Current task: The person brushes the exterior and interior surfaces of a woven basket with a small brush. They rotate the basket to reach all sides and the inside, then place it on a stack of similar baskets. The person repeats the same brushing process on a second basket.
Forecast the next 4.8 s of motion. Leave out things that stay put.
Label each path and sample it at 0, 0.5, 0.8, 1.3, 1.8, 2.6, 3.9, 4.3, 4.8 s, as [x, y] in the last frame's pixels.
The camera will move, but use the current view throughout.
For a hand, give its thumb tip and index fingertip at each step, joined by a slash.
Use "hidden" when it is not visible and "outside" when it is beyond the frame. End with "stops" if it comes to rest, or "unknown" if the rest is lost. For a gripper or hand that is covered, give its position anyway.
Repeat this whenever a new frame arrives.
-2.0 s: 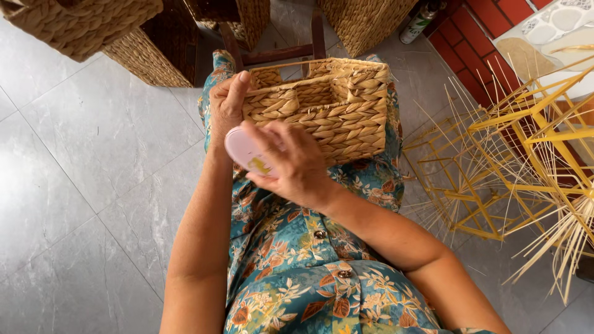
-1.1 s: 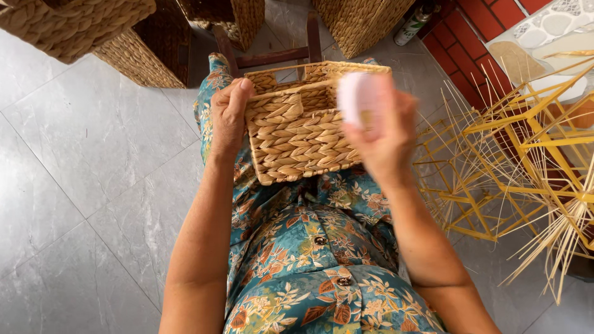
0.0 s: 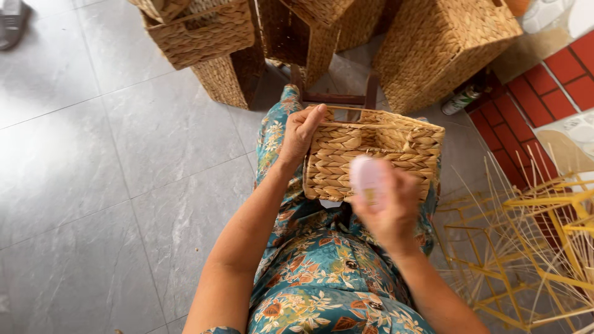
pink oval brush: [369, 184] [426, 183] [341, 186] [440, 180] [313, 178] [312, 173] [375, 175] [343, 171] [340, 167]
right hand: [353, 195]/[382, 160] [406, 196]/[440, 163] [334, 203]/[352, 166] [415, 189]/[456, 159] [305, 201]/[319, 155] [305, 194]/[318, 149] [358, 187]/[391, 153] [330, 190]/[350, 147] [328, 181]/[353, 142]

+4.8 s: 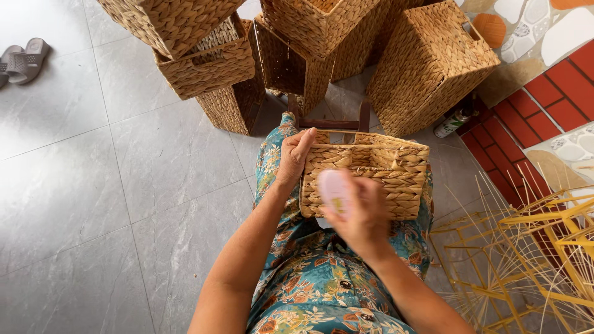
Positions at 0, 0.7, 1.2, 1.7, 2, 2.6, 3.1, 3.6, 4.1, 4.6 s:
rectangular woven basket: [364, 176] [366, 177] [366, 178] [366, 176] [369, 175] [364, 174] [368, 176] [368, 176] [361, 173] [337, 176]
pink oval brush: [335, 194] [393, 196] [371, 203] [300, 206] [382, 195] [303, 186] [418, 186] [353, 197] [423, 202] [436, 215]
left hand: [314, 128]/[315, 148] [318, 131]/[319, 148] [316, 132]/[318, 151] [315, 128]/[318, 147] [320, 133]/[321, 149] [313, 125]/[316, 143] [319, 132]/[322, 149] [319, 133]/[322, 149] [391, 146]/[384, 146] [399, 135]/[381, 141]
right hand: [325, 208]/[347, 171] [375, 205]/[411, 177] [358, 223]/[383, 182] [295, 224]/[307, 182] [369, 212]/[394, 177] [294, 203]/[311, 163] [394, 196]/[439, 168] [339, 212]/[364, 178] [405, 211]/[446, 189] [440, 218]/[455, 197]

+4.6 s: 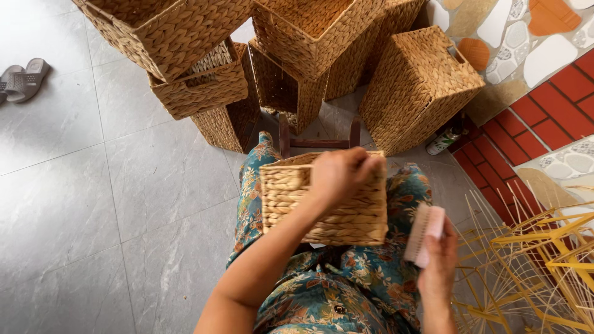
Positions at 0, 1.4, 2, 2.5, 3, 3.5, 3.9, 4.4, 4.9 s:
rectangular woven basket: [325, 199] [357, 199] stops
pink oval brush: [425, 236] [399, 189] [302, 192] [372, 193] [429, 204] [280, 221] [450, 214] [298, 199] [378, 186]
left hand: [383, 160]/[367, 164] [289, 151]/[288, 168] [286, 147]/[285, 163] [285, 147]/[282, 165] [285, 147]/[285, 165] [287, 141]/[288, 158] [289, 147]/[293, 163] [284, 146]/[288, 161] [284, 147]/[287, 164]
right hand: [428, 239]/[442, 217] [385, 200]/[419, 172] [295, 207]/[319, 171] [357, 199]/[391, 174] [412, 212]/[451, 186] [275, 242]/[290, 196] [427, 220]/[468, 196] [290, 214]/[312, 174] [359, 191]/[392, 167]

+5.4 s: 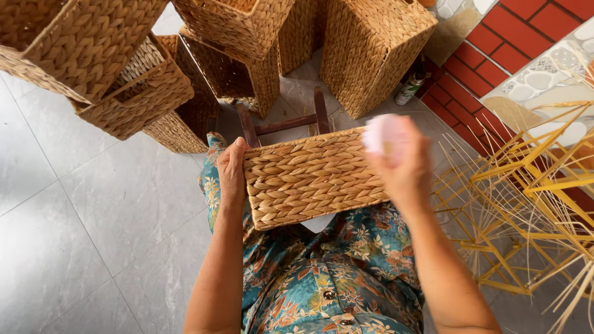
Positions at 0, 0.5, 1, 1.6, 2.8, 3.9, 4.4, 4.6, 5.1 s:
pink oval brush: [387, 139] [256, 193] [395, 136] [394, 136] [277, 189] [329, 148] [288, 184] [279, 191] [334, 183]
right hand: [372, 150]/[405, 117] [254, 208]/[266, 163] [373, 145]/[412, 114] [376, 146]/[410, 113] [271, 205]/[282, 164] [315, 159]/[339, 123] [276, 203]/[293, 160] [274, 207]/[283, 168] [319, 197]/[341, 161]

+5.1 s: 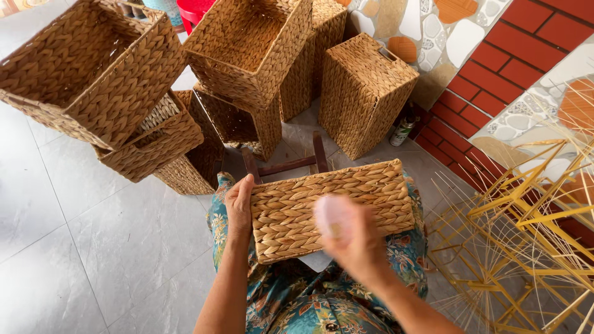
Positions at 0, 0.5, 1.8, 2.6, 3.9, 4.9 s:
rectangular woven basket: [331, 211] [329, 210] [334, 208] [332, 210] [330, 210] [318, 214]
pink oval brush: [334, 220] [396, 209] [271, 227] [276, 212] [329, 223] [415, 202]
left hand: [247, 177]/[255, 190] [245, 180]/[253, 194] [247, 178]/[255, 191] [243, 181]/[244, 201] [242, 180]/[250, 194] [373, 166]/[354, 175]
right hand: [320, 234]/[339, 198] [381, 223]/[407, 189] [265, 246]/[276, 201] [272, 231]/[285, 187] [320, 240]/[338, 204] [422, 204]/[425, 182]

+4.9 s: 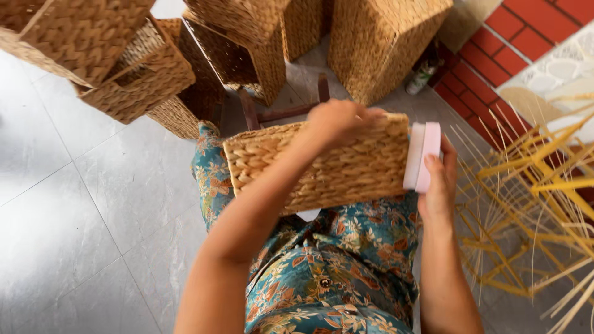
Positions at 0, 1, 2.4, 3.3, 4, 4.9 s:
rectangular woven basket: [317, 165] [326, 160] [320, 156] [324, 147] [319, 150] [318, 155]
pink oval brush: [423, 157] [414, 178] [331, 140] [397, 149] [343, 172] [247, 201]
left hand: [381, 115]/[359, 125] [265, 121]/[264, 139] [254, 124]/[253, 146] [266, 113]/[267, 131] [317, 108]/[319, 112] [282, 119]/[287, 129]
right hand: [431, 159]/[438, 135] [431, 177]/[425, 154] [320, 157]/[339, 115] [382, 159]/[417, 127] [329, 188]/[355, 149] [249, 219]/[250, 169]

